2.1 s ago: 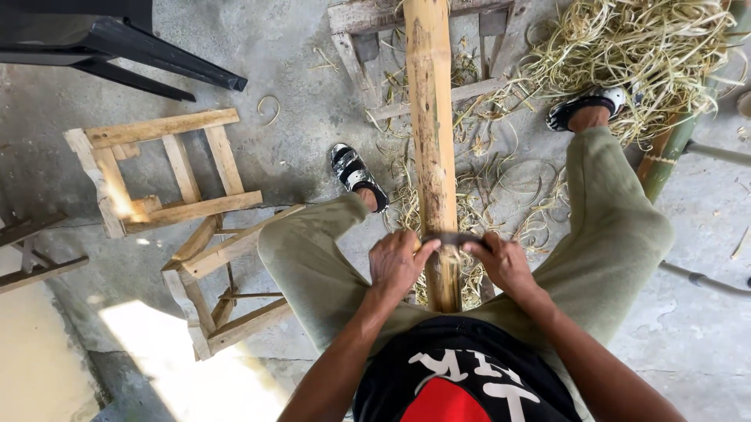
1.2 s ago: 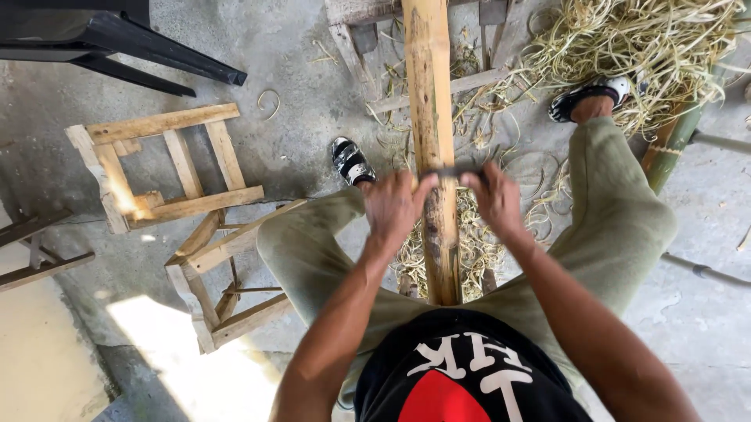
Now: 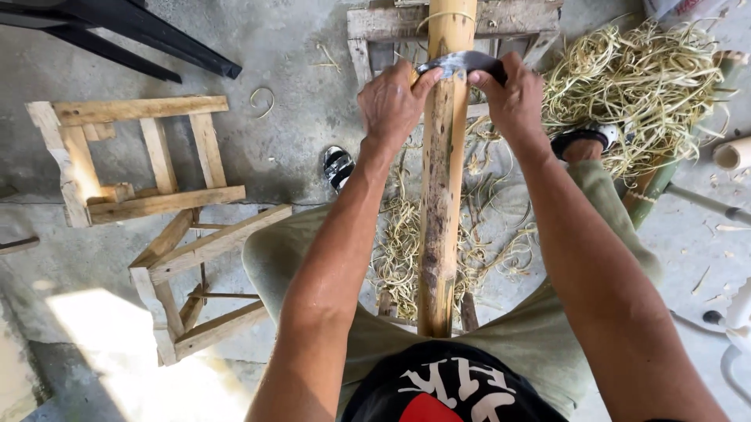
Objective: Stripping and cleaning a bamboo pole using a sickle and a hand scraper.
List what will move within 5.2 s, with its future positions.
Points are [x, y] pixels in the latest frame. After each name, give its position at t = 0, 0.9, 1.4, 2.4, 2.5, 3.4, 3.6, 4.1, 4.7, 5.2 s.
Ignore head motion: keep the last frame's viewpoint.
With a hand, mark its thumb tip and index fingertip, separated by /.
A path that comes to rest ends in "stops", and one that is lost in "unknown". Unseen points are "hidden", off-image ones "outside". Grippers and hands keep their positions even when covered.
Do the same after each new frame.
curved sickle with yellow handle: [455, 62] [449, 106] [455, 70] [451, 78] [451, 33] [437, 256] [440, 226] [454, 30] [447, 190] [443, 154]
left hand: [437, 77]/[410, 91] [432, 114]/[408, 128] [439, 77]/[413, 89] [432, 85]/[409, 99] [436, 45]/[411, 59] [423, 257]/[406, 255] [424, 228]/[401, 232] [441, 39]/[412, 39] [429, 202]/[407, 204] [426, 158]/[402, 172]
right hand: [470, 85]/[494, 84] [481, 108]/[488, 115] [478, 75]/[494, 73] [482, 82]/[489, 87] [477, 41]/[495, 44] [463, 266]/[478, 276] [465, 238]/[479, 246] [472, 44]/[492, 47] [467, 199]/[478, 201] [465, 162]/[476, 165]

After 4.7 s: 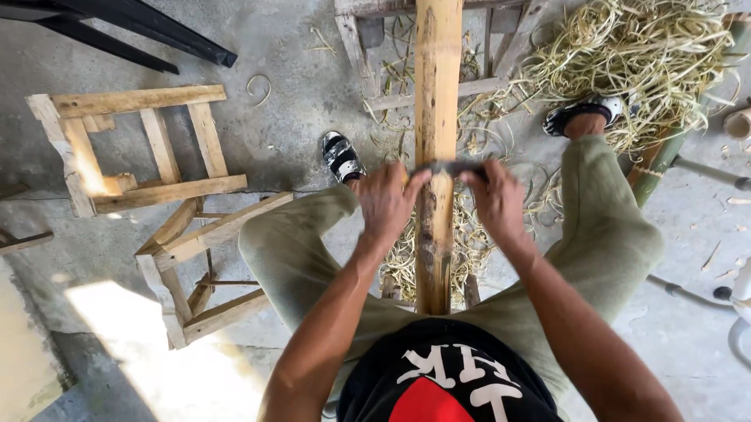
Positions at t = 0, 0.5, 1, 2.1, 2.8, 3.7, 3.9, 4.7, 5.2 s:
curved sickle with yellow handle: [445, 168] [441, 132] [449, 11] [333, 127] [357, 83] [431, 17] [430, 51] [432, 157] [425, 8]
long peeled bamboo pole: [437, 138] [437, 138] [437, 138] [428, 133] [415, 139] [419, 130] stops
left hand: [427, 180]/[405, 184] [423, 136]/[399, 151] [431, 18]/[403, 21] [309, 175]/[316, 194] [326, 119]/[325, 147] [415, 22]/[386, 28] [415, 56]/[386, 60] [411, 161]/[389, 174] [411, 10]/[382, 22]
right hand: [465, 176]/[477, 179] [462, 139]/[475, 143] [466, 25]/[480, 19] [428, 186]/[459, 172] [419, 178]/[446, 163] [453, 38]/[470, 45] [449, 68]/[466, 77] [455, 168]/[465, 174] [451, 22]/[469, 29]

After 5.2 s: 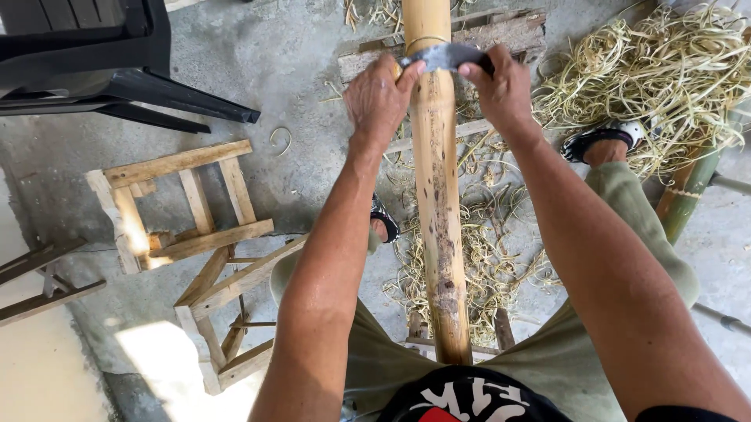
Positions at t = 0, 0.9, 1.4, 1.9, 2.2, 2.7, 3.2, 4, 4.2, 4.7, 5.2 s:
curved sickle with yellow handle: [438, 56] [454, 220] [436, 35] [452, 153] [455, 270] [439, 58] [446, 89] [448, 176] [441, 54] [448, 91] [458, 279]
left hand: [423, 62]/[396, 74] [435, 228]/[412, 236] [420, 49]/[394, 62] [434, 166]/[410, 170] [440, 271]/[418, 274] [423, 72]/[401, 87] [429, 102]/[407, 113] [429, 181]/[410, 191] [423, 68]/[405, 78] [432, 106]/[409, 116] [439, 276]/[419, 277]
right hand: [464, 68]/[484, 68] [480, 230]/[495, 236] [457, 47]/[481, 46] [472, 164]/[494, 165] [483, 269]/[497, 275] [463, 66]/[483, 66] [467, 97]/[493, 99] [478, 177]/[493, 184] [467, 58]/[490, 59] [467, 104]/[497, 104] [484, 277]/[504, 287]

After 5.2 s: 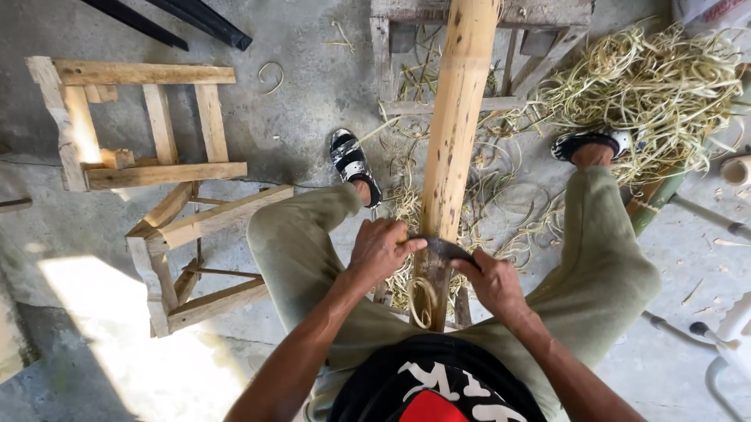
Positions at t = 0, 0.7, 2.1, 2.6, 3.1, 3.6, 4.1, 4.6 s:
curved sickle with yellow handle: [439, 246] [474, 10] [465, 11] [451, 128] [440, 147] [460, 18] [440, 183] [443, 131]
left hand: [425, 239]/[402, 239] [456, 19]/[434, 20] [448, 12]/[430, 10] [432, 134]/[409, 140] [422, 151]/[400, 159] [440, 27]/[419, 29] [423, 188]/[406, 183] [424, 144]/[402, 152]
right hand: [464, 248]/[479, 260] [492, 27]/[517, 19] [485, 17]/[508, 10] [473, 139]/[497, 147] [468, 157]/[485, 167] [489, 24]/[513, 30] [464, 193]/[483, 205] [462, 143]/[487, 153]

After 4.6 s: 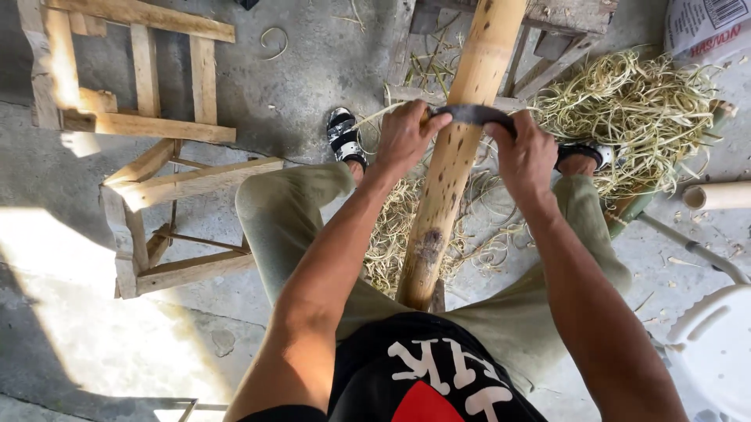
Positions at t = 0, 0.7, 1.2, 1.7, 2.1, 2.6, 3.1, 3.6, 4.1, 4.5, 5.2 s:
curved sickle with yellow handle: [467, 114] [462, 153] [442, 216] [460, 161] [446, 201] [440, 220] [446, 198] [449, 190] [448, 183] [446, 190] [440, 208]
left hand: [446, 124]/[421, 132] [441, 157]/[420, 164] [426, 223]/[406, 221] [442, 167]/[419, 168] [430, 205]/[408, 208] [427, 222]/[403, 223] [431, 206]/[408, 205] [433, 193]/[411, 194] [430, 191]/[409, 197] [426, 201]/[406, 208] [425, 206]/[403, 210]
right hand: [486, 127]/[507, 141] [485, 162]/[494, 169] [464, 224]/[477, 235] [479, 168]/[491, 173] [465, 213]/[473, 219] [461, 225]/[468, 232] [463, 211]/[481, 220] [469, 200]/[486, 209] [473, 198]/[486, 204] [470, 208]/[483, 215] [463, 218]/[475, 225]

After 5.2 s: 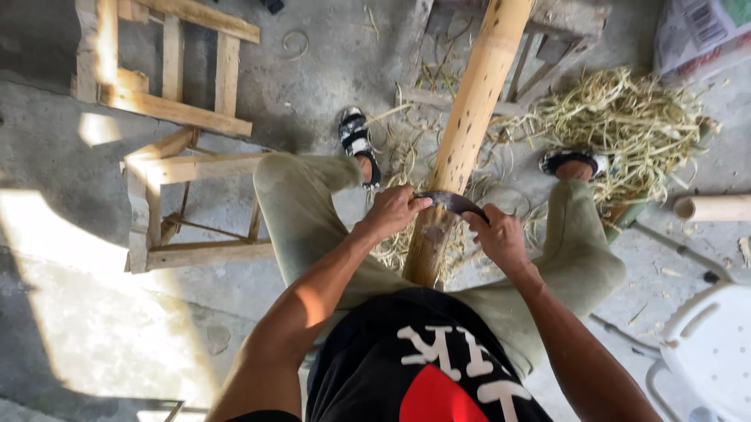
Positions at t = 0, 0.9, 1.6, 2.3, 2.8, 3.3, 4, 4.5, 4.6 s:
curved sickle with yellow handle: [446, 200] [447, 189] [464, 174] [326, 143] [303, 60] [303, 66] [308, 52] [308, 59] [309, 62]
long peeled bamboo pole: [461, 142] [461, 142] [461, 142] [461, 142] [461, 142] [461, 142] [461, 142] [458, 62] [464, 70]
left hand: [432, 198]/[409, 203] [429, 193]/[409, 203] [447, 181]/[423, 185] [355, 147]/[334, 150] [314, 141]/[297, 134] [311, 141]/[296, 129] [314, 132]/[298, 124] stops
right hand: [468, 210]/[478, 218] [471, 202]/[480, 207] [479, 184]/[490, 191] [503, 375]/[470, 350] [589, 112]/[582, 96] outside [542, 29]/[555, 40] outside outside

